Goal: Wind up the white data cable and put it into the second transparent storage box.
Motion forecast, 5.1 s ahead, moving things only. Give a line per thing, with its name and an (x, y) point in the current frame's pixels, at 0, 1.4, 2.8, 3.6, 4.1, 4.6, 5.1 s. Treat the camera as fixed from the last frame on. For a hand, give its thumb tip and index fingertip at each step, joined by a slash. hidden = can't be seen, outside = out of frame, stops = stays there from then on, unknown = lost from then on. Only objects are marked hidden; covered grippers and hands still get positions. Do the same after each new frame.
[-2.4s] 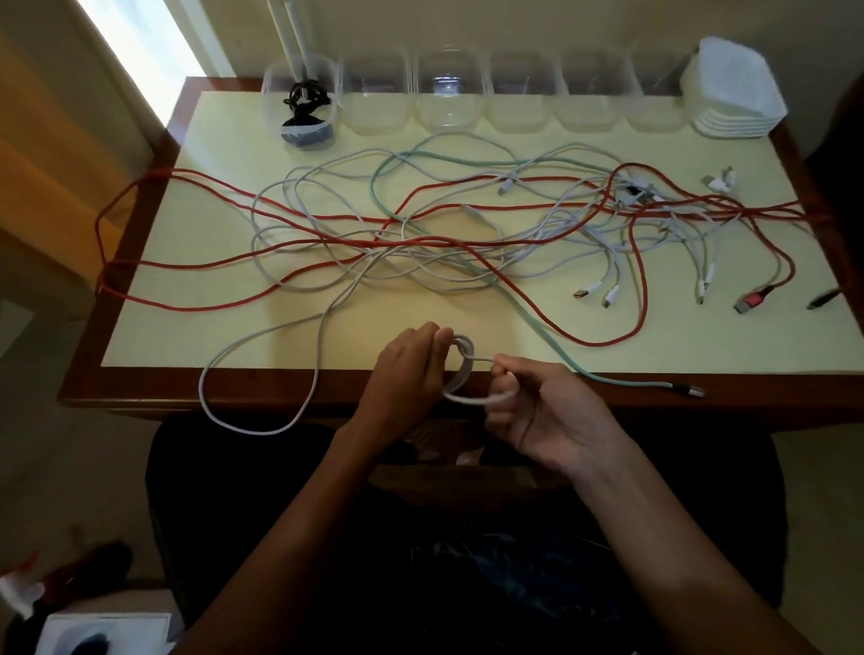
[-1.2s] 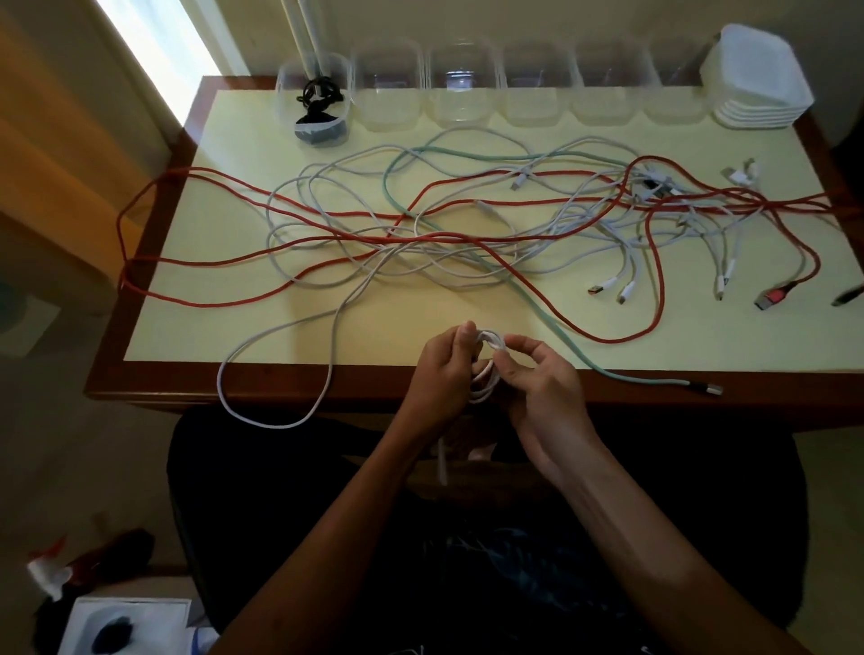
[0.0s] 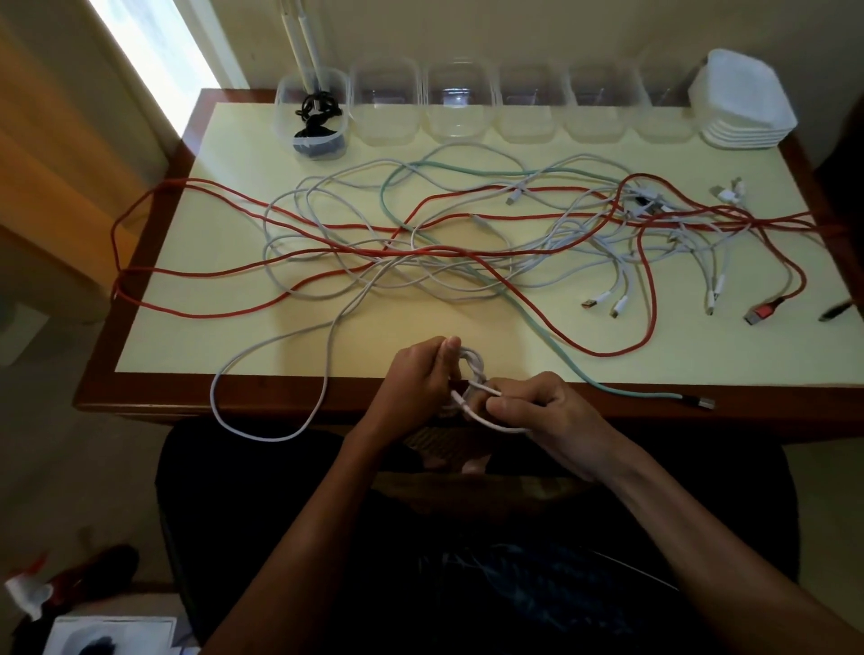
white data cable: (474, 378) (504, 366) (464, 387) (445, 384) (472, 347) (473, 356) (467, 311)
left hand: (457, 337)/(457, 374) (460, 365)/(489, 379) (478, 384)/(478, 380) (425, 332)/(432, 343) (445, 317)/(447, 312) (448, 320)/(452, 315) (432, 274)/(432, 278)
right hand: (478, 408)/(474, 428) (524, 354)/(513, 377) (484, 372)/(472, 383) (504, 332)/(506, 334) (488, 347)/(476, 336) (477, 350)/(483, 328) (483, 307)/(482, 300)

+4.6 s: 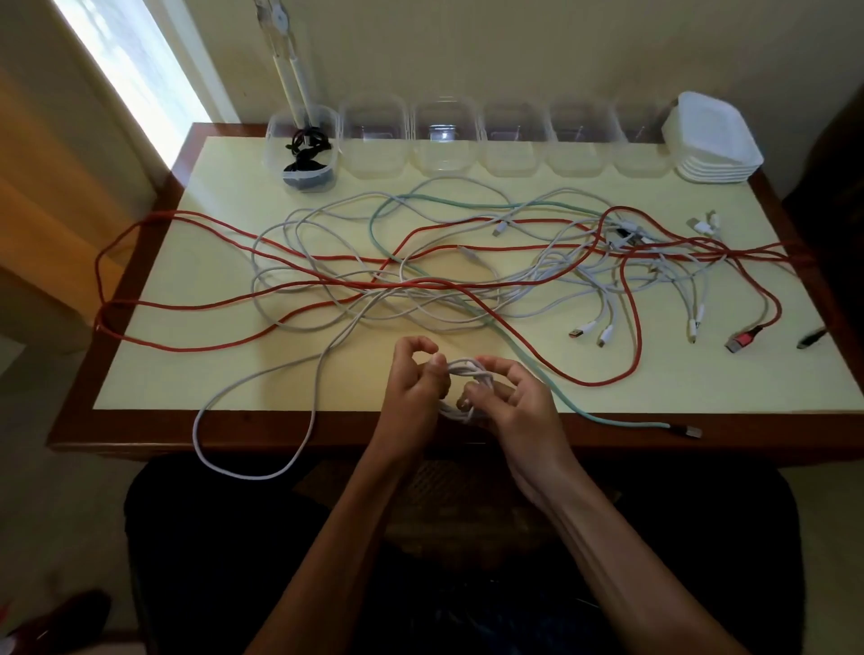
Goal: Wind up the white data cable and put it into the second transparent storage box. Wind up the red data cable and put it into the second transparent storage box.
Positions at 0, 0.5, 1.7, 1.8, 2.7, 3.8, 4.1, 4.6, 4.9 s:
white data cable: (463, 388) (456, 342) (379, 108) (374, 119) (380, 135) stops
red data cable: (450, 286) (450, 286) (450, 286) (450, 286) (439, 254) (580, 373) (616, 387) (603, 413) (617, 383)
left hand: (437, 353)/(441, 348) (421, 308)/(421, 312) (341, 257)/(331, 230) (340, 257)/(331, 232) (337, 234)/(348, 246) (418, 325)/(462, 285) (486, 306)/(529, 280) (634, 361)/(611, 367) (631, 385)/(610, 379)
right hand: (466, 383)/(472, 361) (472, 340)/(471, 333) (391, 82)/(386, 79) (384, 89)/(382, 83) (434, 256)/(433, 257) (589, 364)/(582, 373) (641, 358)/(626, 391) (700, 381)/(687, 378) (656, 349)/(655, 345)

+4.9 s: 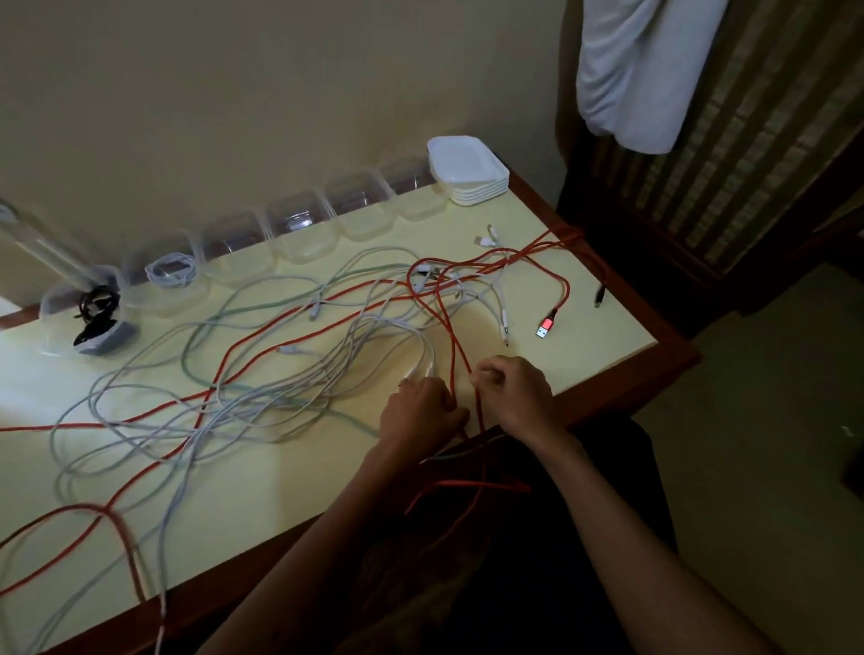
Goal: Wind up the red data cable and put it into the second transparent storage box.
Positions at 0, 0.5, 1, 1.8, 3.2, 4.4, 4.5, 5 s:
red data cable: (470, 405) (436, 401) (266, 403) (350, 459) (325, 471) (339, 548) (306, 531) (309, 456)
left hand: (466, 409)/(450, 411) (383, 335)/(429, 347) (233, 264)/(258, 261) (278, 535)/(286, 539) (250, 472)/(266, 490) (192, 439)/(173, 423) (208, 439)/(212, 430) (232, 528)/(277, 534)
right hand: (472, 369)/(477, 362) (442, 412)/(442, 411) (432, 514)/(416, 510) (286, 441)/(276, 452) (309, 507)/(310, 500) (325, 538)/(344, 529) (264, 494)/(289, 499) (369, 315)/(372, 337)

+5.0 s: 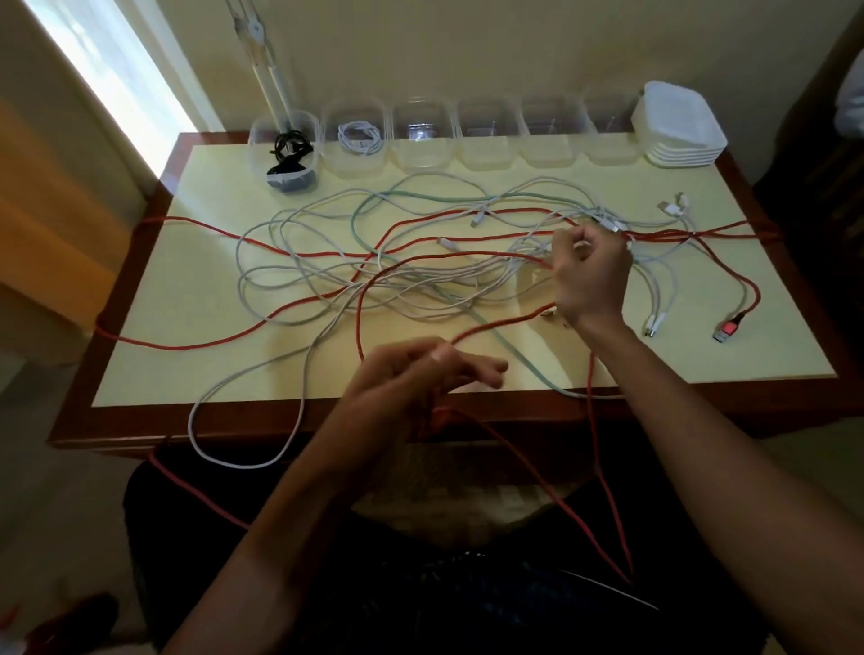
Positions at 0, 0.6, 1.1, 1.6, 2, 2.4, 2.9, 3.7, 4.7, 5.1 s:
red data cable: (466, 338) (435, 305) (413, 295) (417, 310) (428, 346) (431, 342) (384, 337) (421, 348) (426, 355) (386, 335)
left hand: (459, 350)/(486, 373) (436, 315)/(443, 320) (378, 335)/(383, 331) (299, 249)/(288, 235) (439, 363)/(452, 380) (423, 342)/(425, 368) (260, 273)/(285, 273) (396, 321)/(389, 360) (414, 332)/(422, 366) (323, 287)/(339, 292)
right hand: (562, 231)/(555, 254) (479, 287)/(462, 267) (527, 254)/(519, 256) (476, 324)/(476, 326) (440, 302)/(439, 314) (456, 287)/(450, 300) (429, 366)/(440, 378) (454, 298)/(451, 312) (438, 313)/(439, 323) (420, 370)/(419, 381)

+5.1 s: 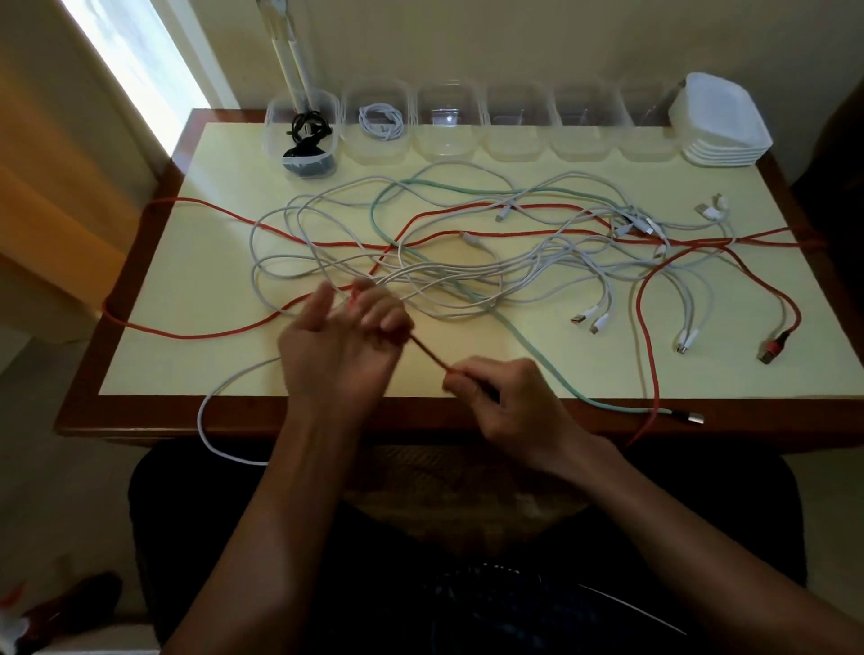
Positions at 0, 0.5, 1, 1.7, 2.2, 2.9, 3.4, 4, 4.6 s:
red data cable: (412, 338) (461, 360) (406, 345) (469, 370) (420, 363) (437, 344) (481, 365) (394, 334) (467, 376)
left hand: (347, 283)/(364, 290) (449, 330)/(450, 390) (380, 299)/(401, 301) (458, 354)/(481, 385) (422, 337)/(434, 346) (408, 316)/(407, 319) (471, 332)/(495, 392) (389, 289)/(418, 288) (463, 344)/(465, 397)
right hand: (446, 376)/(443, 387) (470, 316)/(463, 330) (436, 396)/(436, 418) (478, 320)/(479, 357) (428, 414)/(444, 444) (460, 372)/(460, 403) (493, 315)/(489, 349) (443, 417)/(433, 423) (468, 337)/(479, 362)

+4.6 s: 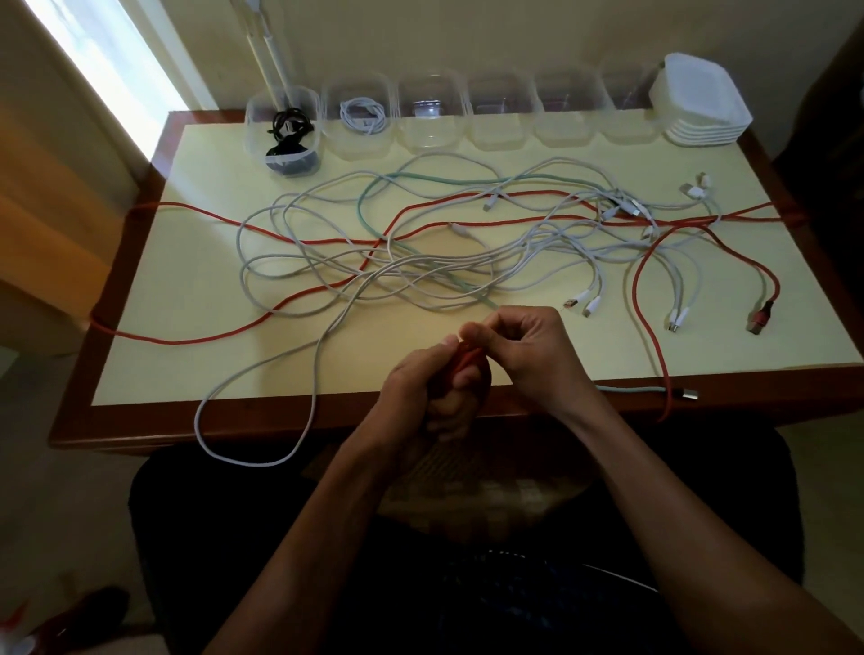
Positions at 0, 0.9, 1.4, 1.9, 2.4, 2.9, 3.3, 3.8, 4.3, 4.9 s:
red data cable: (463, 365) (469, 356) (383, 337) (459, 366) (378, 362) (462, 382) (424, 359) (434, 382) (444, 369) (456, 376)
left hand: (457, 333)/(462, 385) (460, 337)/(467, 389) (385, 305)/(400, 327) (453, 341)/(459, 390) (349, 321)/(374, 330) (461, 341)/(480, 389) (393, 326)/(401, 349) (418, 343)/(445, 384) (438, 334)/(447, 397) (435, 333)/(460, 366)
right hand: (462, 326)/(474, 350) (479, 303)/(483, 336) (432, 380)/(431, 410) (449, 329)/(465, 345) (439, 382)/(445, 415) (446, 339)/(485, 357) (453, 324)/(472, 362) (421, 344)/(442, 366) (461, 325)/(467, 379) (470, 332)/(462, 371)

